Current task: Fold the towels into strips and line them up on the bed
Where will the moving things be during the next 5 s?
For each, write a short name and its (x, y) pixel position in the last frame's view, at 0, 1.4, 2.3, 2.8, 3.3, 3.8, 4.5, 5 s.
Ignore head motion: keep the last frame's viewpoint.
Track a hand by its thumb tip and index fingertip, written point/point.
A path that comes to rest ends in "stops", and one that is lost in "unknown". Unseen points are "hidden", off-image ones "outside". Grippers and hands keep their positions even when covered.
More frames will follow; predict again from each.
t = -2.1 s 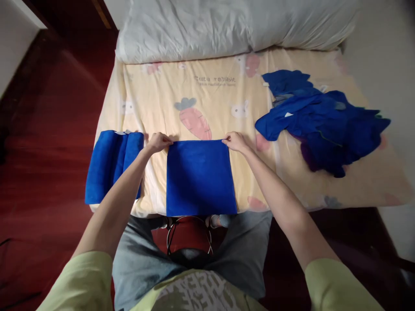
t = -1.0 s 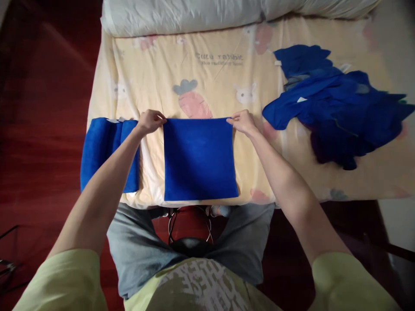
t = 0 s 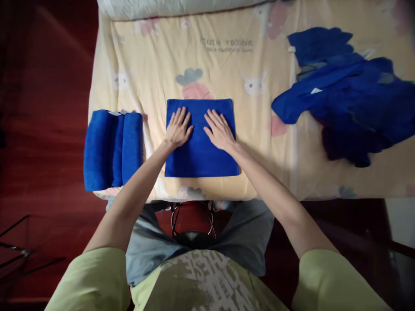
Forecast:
blue towel: (201, 138) (200, 154) (201, 154) (201, 160) stops
left hand: (194, 128)/(192, 113) (165, 185)/(175, 178) (166, 184)/(170, 178) (163, 184)/(165, 180) (164, 183)/(164, 179) (165, 182)/(164, 178) (165, 179)/(164, 178) (164, 177)/(164, 175)
right hand: (204, 130)/(202, 115) (237, 186)/(225, 179) (238, 189)/(232, 181) (238, 186)/(235, 181) (237, 182)/(235, 179) (236, 179)/(235, 177) stops

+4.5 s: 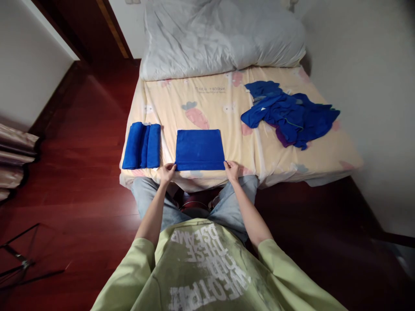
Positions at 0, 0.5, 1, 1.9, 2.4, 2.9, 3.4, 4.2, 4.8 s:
left hand: (176, 164)/(175, 165) (175, 163)/(175, 164) (176, 164)/(175, 165) (181, 171)/(184, 162) (178, 166)/(183, 161) (177, 161)/(178, 159) (175, 159)/(175, 159) stops
right hand: (224, 160)/(224, 163) (225, 160)/(224, 162) (224, 161)/(224, 163) (223, 169)/(219, 162) (226, 167)/(220, 161) (227, 160)/(227, 159) (225, 158)/(225, 159) stops

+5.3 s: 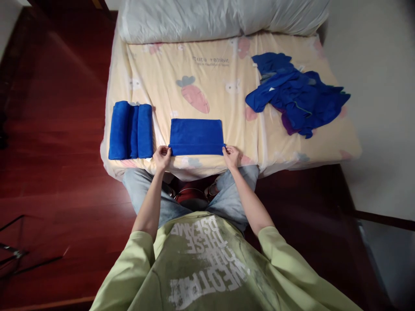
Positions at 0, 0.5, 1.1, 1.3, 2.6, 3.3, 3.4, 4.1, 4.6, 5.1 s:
blue towel: (196, 137) (196, 137) (196, 139) (197, 138) (197, 143) stops
left hand: (170, 148)/(169, 149) (170, 148)/(168, 148) (176, 157)/(177, 149) (175, 159)/(176, 148) (169, 149)/(170, 152) (169, 149)/(167, 149) (169, 149)/(167, 149) (171, 152)/(173, 151) (171, 152)/(172, 147) (169, 149)/(169, 149)
right hand: (223, 146)/(225, 148) (223, 148)/(228, 146) (221, 156)/(218, 149) (220, 157)/(218, 149) (224, 146)/(225, 152) (223, 146)/(224, 148) (223, 146)/(224, 147) (223, 148)/(221, 146) (222, 154)/(218, 144) (224, 146)/(224, 149)

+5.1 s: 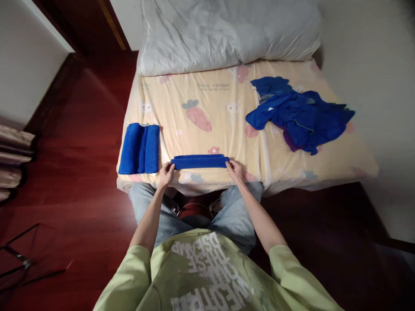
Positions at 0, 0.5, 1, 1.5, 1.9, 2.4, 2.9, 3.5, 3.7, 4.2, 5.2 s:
blue towel: (200, 162) (199, 163) (198, 163) (198, 163) (199, 164) (199, 165) (169, 160) (141, 151) stops
left hand: (174, 165)/(174, 164) (173, 163)/(172, 165) (173, 164)/(171, 167) (173, 165)/(173, 166) (180, 174)/(184, 165) (175, 171)/(181, 167) (159, 188)/(164, 183) (142, 178)/(147, 171) (143, 178)/(148, 170) (173, 184)/(178, 178) (210, 169)/(214, 163)
right hand: (226, 162)/(226, 165) (225, 160)/(226, 166) (223, 159)/(226, 166) (223, 160)/(224, 161) (219, 168)/(216, 160) (224, 161)/(218, 158) (187, 136)/(181, 135) (145, 128)/(144, 128) (146, 129)/(143, 129) (207, 166)/(200, 163) (265, 147)/(266, 138)

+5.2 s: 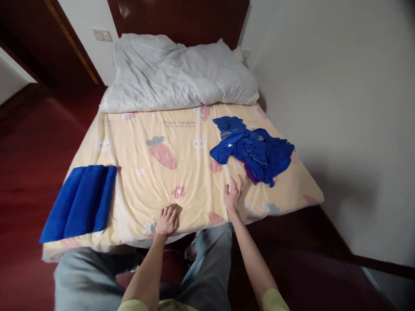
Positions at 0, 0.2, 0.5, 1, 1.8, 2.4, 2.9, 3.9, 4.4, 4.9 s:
blue towel: (232, 149) (232, 149) (232, 150) (222, 185) (211, 217) (195, 228) (180, 234) (124, 290) (98, 309) (123, 281)
left hand: (176, 215)/(180, 207) (176, 216)/(180, 208) (176, 217)/(180, 209) (177, 217)/(180, 209) (144, 298)/(148, 281) outside/(151, 295) (118, 298)/(129, 289) outside outside outside
right hand: (229, 186)/(229, 177) (238, 165)/(237, 158) (241, 164)/(239, 159) (209, 234)/(205, 225) (165, 272)/(165, 270) outside outside (195, 248)/(189, 249) (229, 242)/(223, 240) (248, 248)/(245, 241)

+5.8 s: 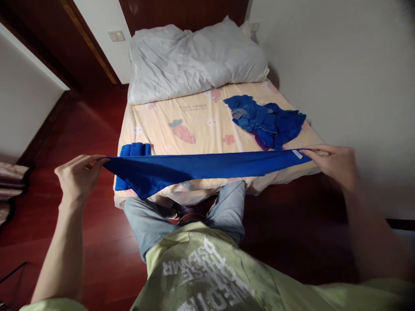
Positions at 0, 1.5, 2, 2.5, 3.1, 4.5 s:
blue towel: (200, 168) (210, 133) (207, 143) (206, 164) (207, 166) (202, 164)
left hand: (108, 158)/(106, 157) (121, 111)/(124, 120) (144, 159)/(148, 161) (153, 189)/(157, 190) (158, 157)/(161, 157) (166, 148)/(162, 143)
right hand: (303, 150)/(303, 150) (294, 115)/(294, 113) (272, 149)/(270, 149) (263, 176)/(260, 178) (257, 152)/(255, 148) (236, 141)/(239, 136)

